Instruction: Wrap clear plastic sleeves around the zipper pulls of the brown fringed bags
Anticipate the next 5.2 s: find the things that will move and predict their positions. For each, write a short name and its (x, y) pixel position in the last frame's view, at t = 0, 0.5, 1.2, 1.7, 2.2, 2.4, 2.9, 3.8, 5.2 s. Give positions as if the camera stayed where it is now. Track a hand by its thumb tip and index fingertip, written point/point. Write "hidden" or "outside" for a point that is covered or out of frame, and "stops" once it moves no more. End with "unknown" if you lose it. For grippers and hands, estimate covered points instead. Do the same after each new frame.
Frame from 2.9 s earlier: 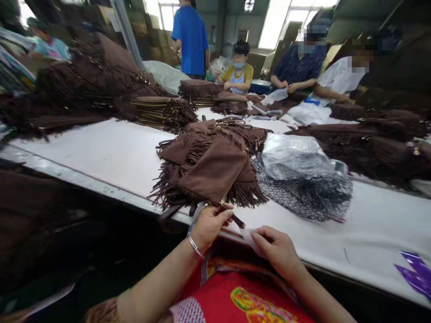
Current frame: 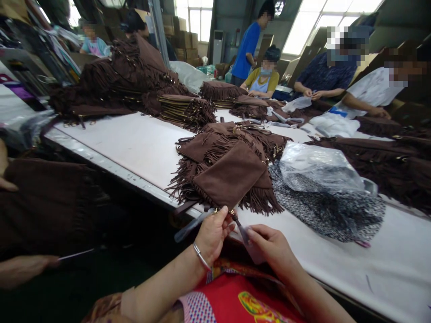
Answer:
small clear plastic sleeve: (251, 244) (248, 244) (248, 245) (247, 244) (246, 242) (246, 243) (242, 244) (247, 252) (238, 238)
left hand: (227, 207)/(230, 210) (226, 207)/(231, 210) (238, 220)/(238, 218) (238, 221)/(239, 219) (239, 222)/(240, 220) (239, 222)/(240, 221) (240, 223)/(238, 221) (240, 222)/(239, 220) (238, 226)/(236, 222)
right hand: (247, 230)/(244, 235) (248, 235)/(249, 223) (252, 242)/(253, 231) (252, 240)/(249, 243) (251, 241)/(248, 239) (251, 240)/(249, 228) (254, 250)/(245, 241) (252, 248)/(251, 244) (240, 229)/(242, 231)

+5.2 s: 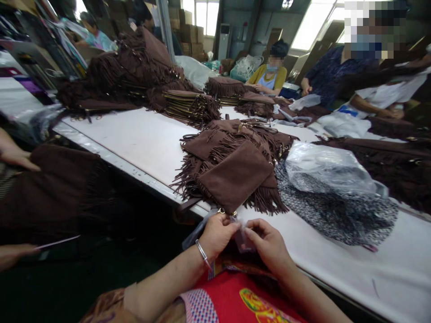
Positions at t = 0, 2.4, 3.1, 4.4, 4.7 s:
brown fringed bag: (238, 177) hidden (238, 182) (263, 193) (263, 193)
small clear plastic sleeve: (242, 236) (226, 221) (234, 227) stops
right hand: (245, 227)/(246, 229) (229, 218)/(225, 223) (241, 194)/(238, 204) (238, 219)/(237, 225) (239, 219)/(238, 226)

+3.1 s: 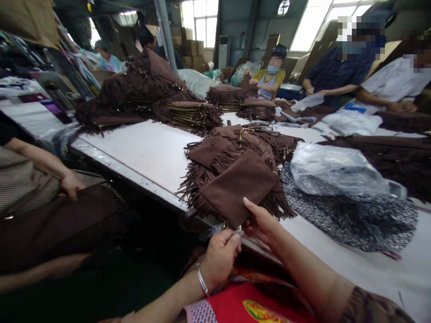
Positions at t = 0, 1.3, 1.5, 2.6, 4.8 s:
brown fringed bag: (241, 188) (267, 198) (266, 198) (268, 201) (273, 199)
left hand: (240, 235)/(239, 251) (237, 235)/(240, 232) (239, 235)/(242, 236) (245, 234)/(245, 246) (247, 230)/(245, 242)
right hand: (244, 200)/(242, 209) (242, 225)/(242, 231) (244, 225)/(244, 233) (245, 241)/(245, 241) unknown

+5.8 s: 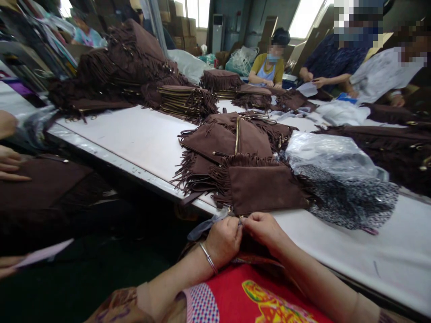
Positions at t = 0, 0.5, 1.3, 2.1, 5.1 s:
brown fringed bag: (264, 186) (266, 189) (271, 191) (269, 194) hidden
brown fringed bag: (255, 138) (255, 138) (255, 138) (255, 138) (257, 157)
small clear plastic sleeve: (241, 222) (241, 223) (251, 223) (252, 232) hidden
left hand: (240, 226)/(240, 229) (239, 226)/(236, 232) (251, 222)/(249, 234) (254, 233)/(252, 248) (246, 149)/(243, 146)
right hand: (242, 219)/(249, 229) (245, 226)/(246, 233) (266, 221)/(260, 231) (255, 232)/(255, 240) (301, 240)/(298, 234)

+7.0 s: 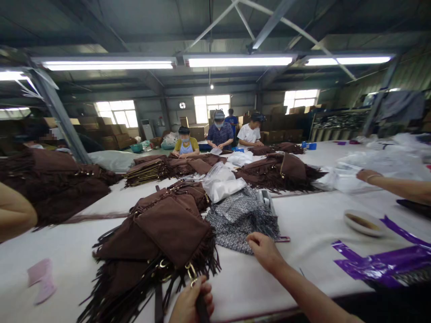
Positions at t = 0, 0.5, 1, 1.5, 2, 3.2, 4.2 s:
small clear plastic sleeve: hidden hidden hidden (246, 227) (248, 229) hidden (221, 286)

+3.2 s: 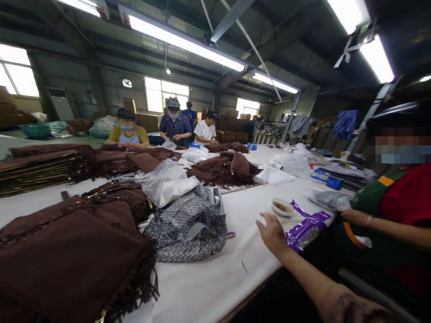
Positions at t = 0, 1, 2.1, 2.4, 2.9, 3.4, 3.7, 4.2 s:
brown fringed bag: hidden (69, 274) (52, 289) (54, 298) (66, 292) (69, 290) (74, 285) (73, 282)
right hand: (259, 221)/(259, 215) (215, 265)/(214, 287) outside outside outside outside outside outside

